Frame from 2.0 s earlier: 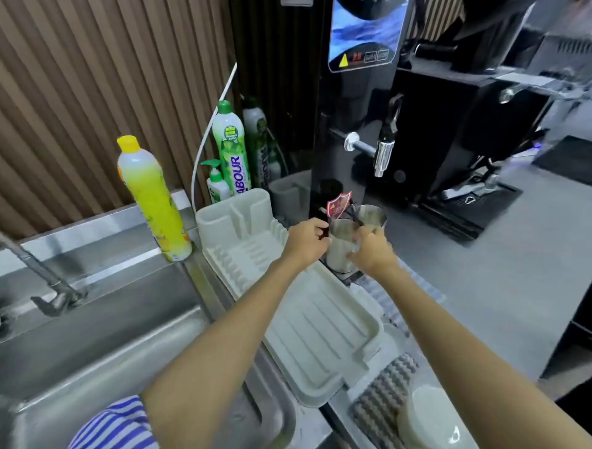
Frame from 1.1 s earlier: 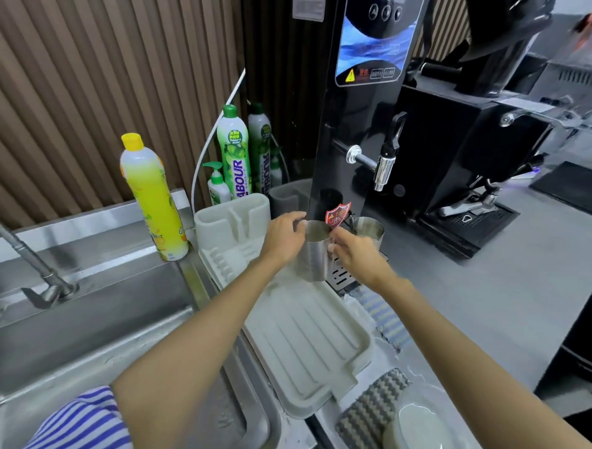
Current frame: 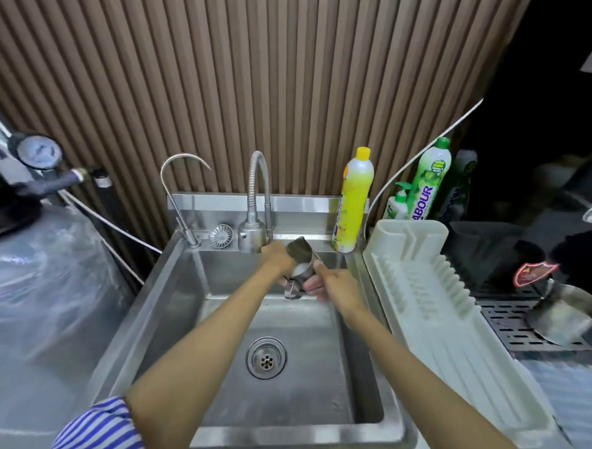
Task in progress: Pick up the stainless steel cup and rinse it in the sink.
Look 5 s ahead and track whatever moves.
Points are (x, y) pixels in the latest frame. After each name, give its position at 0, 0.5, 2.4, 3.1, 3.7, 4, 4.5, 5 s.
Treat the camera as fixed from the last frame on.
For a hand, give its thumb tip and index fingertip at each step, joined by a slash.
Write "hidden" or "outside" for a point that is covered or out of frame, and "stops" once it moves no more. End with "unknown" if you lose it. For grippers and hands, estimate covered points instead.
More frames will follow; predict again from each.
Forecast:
stainless steel cup with handle: (300, 263) (286, 279) (266, 275) (256, 281) (263, 268) (257, 271) (256, 286) (264, 263)
left hand: (285, 261)/(283, 258) (280, 284)/(283, 278) (252, 239)/(254, 244) (259, 293)/(254, 269) (274, 288)/(257, 267) (263, 285)/(249, 256) (263, 287)/(246, 265) (275, 283)/(256, 258)
right hand: (314, 261)/(303, 285) (285, 302)/(281, 306) (287, 278)/(279, 281) (282, 281)/(274, 283) (287, 257)/(281, 256) (282, 265)/(273, 255) (283, 264)/(266, 261) (287, 246)/(273, 240)

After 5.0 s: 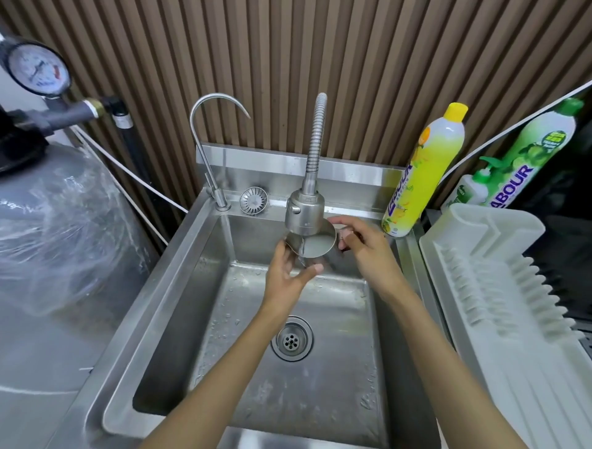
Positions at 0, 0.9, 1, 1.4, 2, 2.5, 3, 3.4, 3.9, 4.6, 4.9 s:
stainless steel cup with handle: (312, 244) (298, 279) (308, 280) (315, 250) (296, 263) (329, 266) (298, 241) (291, 272) (330, 260) (290, 253) (309, 271)
left hand: (322, 270)/(300, 235) (313, 272)/(290, 244) (317, 275)/(293, 258) (328, 272)/(301, 253) (318, 270)/(284, 241) (330, 283)/(305, 264) (315, 258)/(287, 218) (312, 262)/(274, 243) (336, 278)/(303, 258) (311, 259)/(281, 221) (319, 266)/(288, 252)
right hand: (345, 227)/(328, 217) (326, 257)/(318, 251) (333, 254)/(326, 249) (352, 242)/(335, 232) (325, 264)/(315, 255) (347, 250)/(344, 248) (331, 248)/(325, 236) (325, 259)/(318, 253) (351, 238)/(343, 235) (323, 249)/(314, 241) (333, 246)/(329, 250)

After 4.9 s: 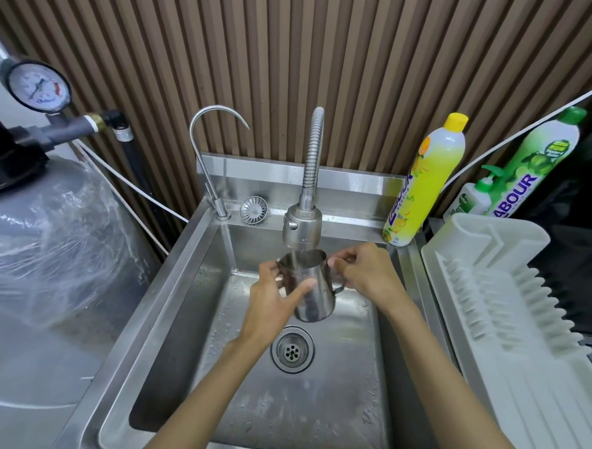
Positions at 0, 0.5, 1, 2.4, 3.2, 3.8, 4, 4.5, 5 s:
stainless steel cup with handle: (308, 284) (305, 251) (286, 272) (294, 279) (294, 251) (305, 298) (323, 289) (299, 275) (324, 273)
left hand: (317, 280)/(287, 265) (322, 271)/(286, 240) (305, 288)/(279, 245) (309, 280)/(280, 249) (306, 271)/(280, 230) (313, 288)/(285, 269) (327, 286)/(301, 266) (309, 299)/(312, 285) (300, 307)/(306, 299)
right hand: (332, 259)/(328, 262) (340, 252)/(330, 242) (319, 275)/(312, 271) (328, 273)/(322, 268) (324, 268)/(319, 256) (324, 277)/(325, 280) (337, 269)/(347, 277) (314, 269)/(316, 264) (300, 282)/(292, 273)

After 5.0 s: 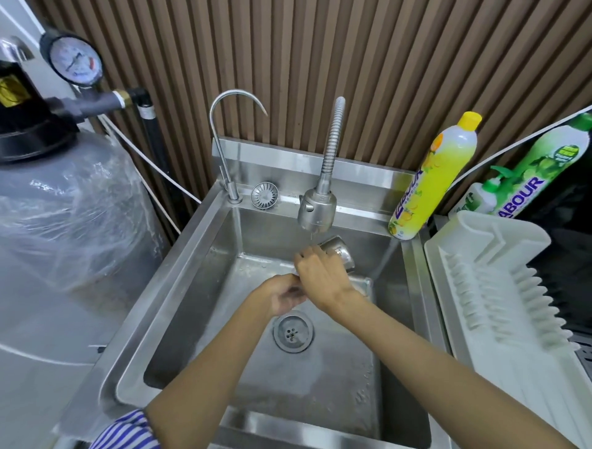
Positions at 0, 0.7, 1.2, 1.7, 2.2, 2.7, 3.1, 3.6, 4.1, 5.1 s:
stainless steel cup with handle: (331, 257) (318, 248) (313, 243) (326, 278) (312, 235) (300, 258) (331, 263) (307, 239) (311, 273) (305, 251)
left hand: (306, 288)/(312, 281) (325, 270)/(307, 228) (316, 262)/(303, 217) (327, 276)/(309, 265) (322, 257)/(300, 217) (319, 258)/(295, 221) (334, 269)/(313, 257) (314, 262)/(293, 221) (333, 263)/(297, 252) (317, 266)/(295, 224)
right hand: (308, 264)/(301, 255) (341, 251)/(339, 245) (335, 254)/(332, 252) (337, 249)/(347, 262) (340, 242)/(336, 239) (330, 254)/(324, 258) (340, 232)/(347, 238) (336, 257)/(324, 249) (343, 250)/(336, 259) (336, 260)/(326, 259)

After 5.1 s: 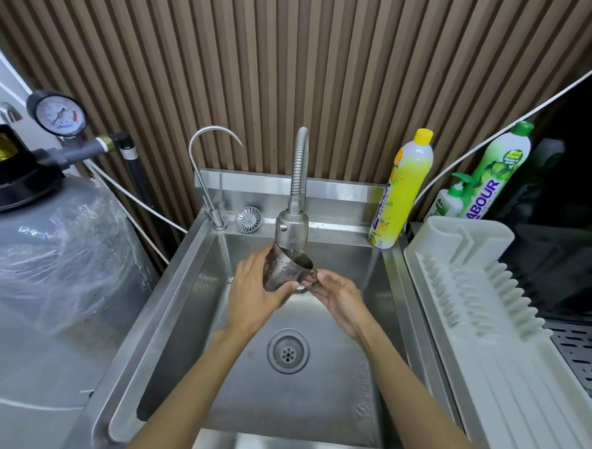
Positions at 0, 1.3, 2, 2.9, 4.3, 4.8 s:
stainless steel cup with handle: (287, 268) (287, 284) (303, 268) (294, 289) (298, 294) (302, 266)
left hand: (298, 281)/(275, 244) (306, 275)/(266, 262) (320, 281)/(292, 268) (312, 272)/(274, 267) (314, 278)/(287, 275) (318, 283)/(287, 265)
right hand: (317, 274)/(307, 274) (316, 272)/(308, 276) (321, 261)/(322, 262) (323, 265)/(318, 271) (325, 267)/(321, 275) (323, 260)/(323, 264)

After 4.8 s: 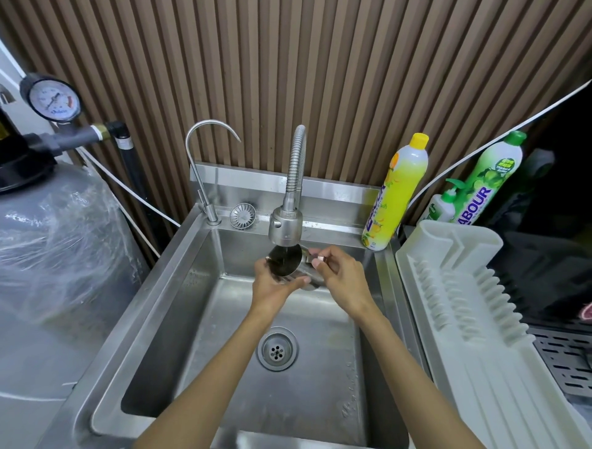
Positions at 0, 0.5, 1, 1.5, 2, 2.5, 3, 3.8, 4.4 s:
stainless steel cup with handle: (294, 264) (277, 257) (289, 285) (283, 251) (282, 260) (305, 274) (281, 253) (283, 276) (292, 264)
left hand: (309, 281)/(280, 262) (296, 271)/(266, 228) (305, 267)/(274, 263) (304, 264)/(269, 243) (305, 269)/(267, 247) (310, 266)/(288, 266) (294, 269)/(266, 234) (289, 294)/(266, 263) (273, 306)/(272, 278)
right hand: (315, 259)/(316, 262) (299, 267)/(298, 269) (312, 256)/(314, 273) (311, 246)/(315, 254) (307, 261)/(300, 268) (315, 244)/(325, 258) (303, 258)/(307, 263) (301, 273)/(302, 277) (303, 307)/(286, 290)

